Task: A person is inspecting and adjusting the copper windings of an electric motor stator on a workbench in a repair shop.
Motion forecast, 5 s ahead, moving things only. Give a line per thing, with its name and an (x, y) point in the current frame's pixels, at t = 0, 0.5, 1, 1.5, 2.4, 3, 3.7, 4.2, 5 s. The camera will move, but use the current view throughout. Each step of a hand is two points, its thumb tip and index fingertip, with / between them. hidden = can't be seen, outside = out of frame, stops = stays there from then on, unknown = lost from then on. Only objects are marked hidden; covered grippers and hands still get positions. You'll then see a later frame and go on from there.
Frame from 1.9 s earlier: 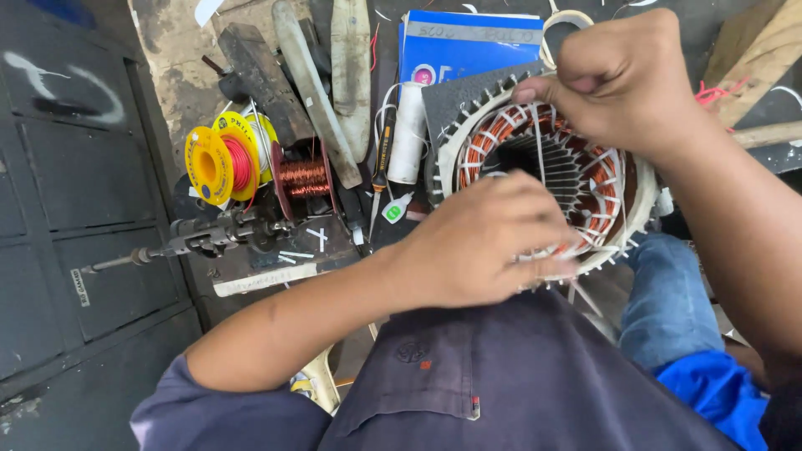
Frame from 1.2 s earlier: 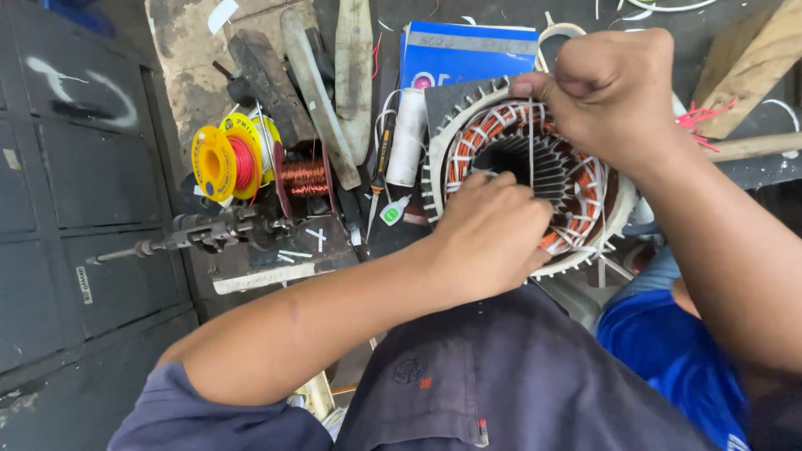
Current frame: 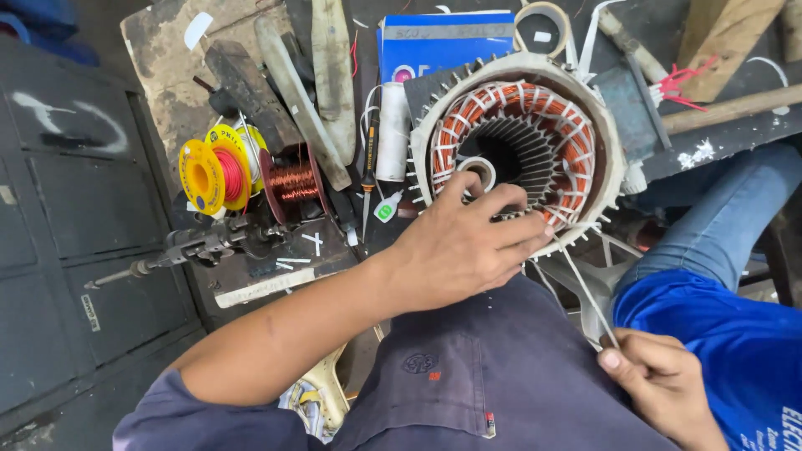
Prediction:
white lacing string: (589, 294) (550, 224) (546, 224) (534, 220) (557, 231) (566, 251) (545, 219) (552, 215) (563, 208)
left hand: (526, 249)/(541, 233) (525, 241)/(537, 231) (517, 239)/(526, 236) (524, 242)/(522, 241) (531, 250)/(553, 227) (531, 246)/(545, 231) (515, 242)/(534, 232) (513, 226)/(534, 218) (519, 233)/(535, 227)
right hand: (606, 352)/(647, 383) (551, 208)/(578, 215) (548, 217)/(561, 218) (543, 224)/(547, 217) (570, 226)/(567, 211) (574, 324)/(576, 328) (550, 207)/(564, 236) unknown

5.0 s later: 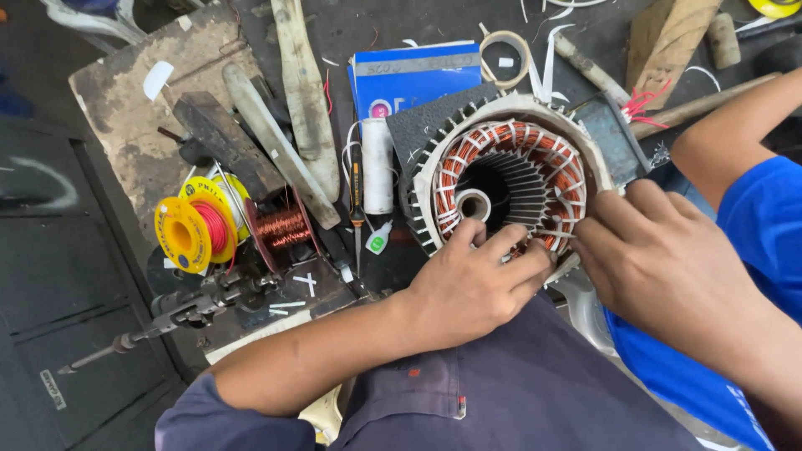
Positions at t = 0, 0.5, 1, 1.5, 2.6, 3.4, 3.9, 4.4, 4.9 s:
white lacing string: (566, 238) (565, 226) (505, 187) (598, 311) (597, 331) (555, 269) (555, 280) (554, 284) (576, 316)
left hand: (533, 269)/(545, 261) (526, 272)/(535, 263) (540, 271)/(537, 263) (513, 263)/(511, 260) (537, 274)/(549, 268) (527, 276)/(536, 269) (534, 275)/(532, 272) (521, 276)/(531, 272) (532, 282)/(537, 274)
right hand: (581, 236)/(604, 254) (588, 237)/(576, 227) (459, 142)/(520, 145) (601, 339)/(690, 372) (639, 420)/(674, 403) (562, 271)/(570, 257) (563, 283)/(574, 289) (563, 283)/(571, 293) (599, 356)/(588, 372)

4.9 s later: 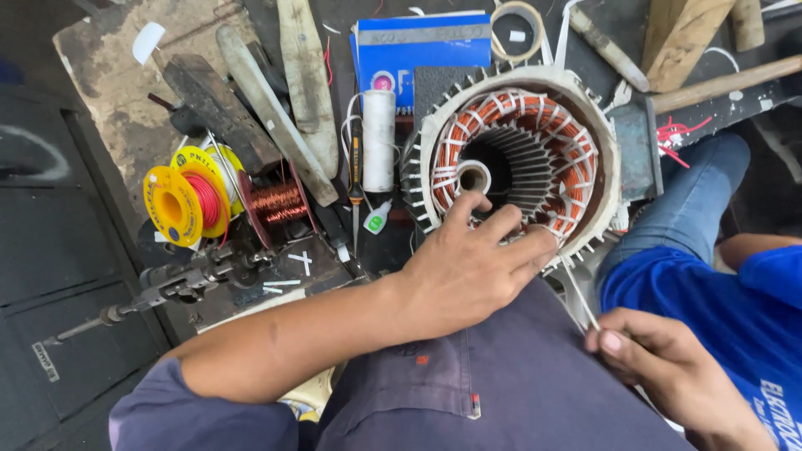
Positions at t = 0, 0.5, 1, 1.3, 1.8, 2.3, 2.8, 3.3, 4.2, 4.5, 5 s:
electric motor stator with copper windings: (516, 165) (509, 164) (511, 161) (519, 168) (516, 170) (511, 172) (499, 169) stops
white lacing string: (580, 296) (583, 220) (617, 288) (625, 312) (607, 315) (542, 246) hidden hidden hidden hidden hidden
left hand: (538, 257)/(543, 249) (515, 263)/(542, 209) (524, 248)/(542, 238) (517, 260)/(545, 243) (506, 258)/(537, 249) (508, 259)/(546, 245) (517, 255)/(528, 246) (508, 253)/(541, 242) (502, 257)/(530, 241) stops
right hand: (602, 337)/(590, 353) (651, 231)/(736, 249) (670, 363)/(754, 356) (659, 377)/(765, 391) (681, 399)/(703, 399) (532, 227)/(545, 221) (532, 261)/(553, 232) (535, 234)/(554, 229) (544, 206)/(538, 212) (531, 237)/(519, 229) (533, 220)/(541, 229)

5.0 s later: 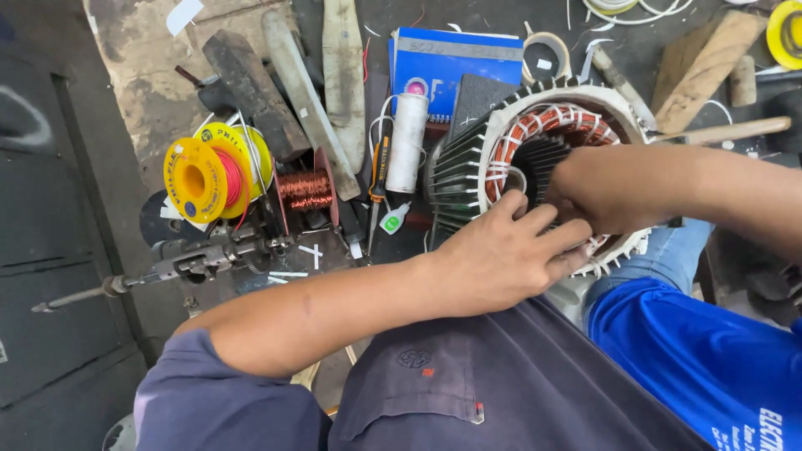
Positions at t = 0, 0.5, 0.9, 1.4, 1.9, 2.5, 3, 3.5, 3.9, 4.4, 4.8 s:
white lacing string: hidden hidden hidden hidden hidden (591, 238) (593, 238) (596, 239) (599, 239) (632, 243) (563, 174)
left hand: (552, 255)/(583, 246) (559, 254)/(590, 249) (565, 255)/(592, 245) (565, 251)/(586, 247) (579, 245)/(591, 237) (571, 251)/(598, 242) (560, 248)/(597, 243) (570, 237)/(605, 240) (580, 246)/(605, 244) (572, 249)/(608, 240) (576, 248)/(589, 248)
right hand: (580, 227)/(588, 236) (584, 255)/(592, 236) (580, 230)/(593, 236) (592, 244)/(590, 233) (604, 202)/(571, 198) (601, 184)/(602, 178) unknown

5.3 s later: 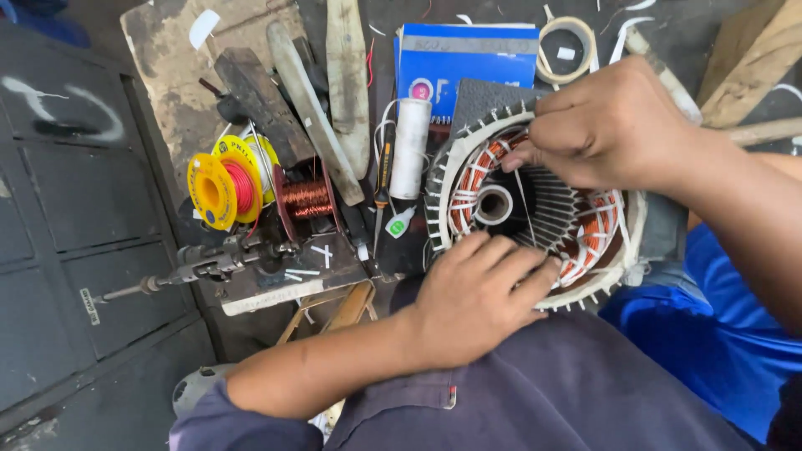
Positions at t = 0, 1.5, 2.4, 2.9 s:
white lacing string: (525, 207) (637, 325) (646, 329) (603, 291)
left hand: (545, 300)/(554, 261) (553, 301)/(558, 270) (641, 335)/(676, 356) (631, 316)/(653, 318)
right hand: (502, 148)/(590, 147) (680, 361)/(747, 410) (684, 380)/(737, 408) (678, 321)/(658, 310)

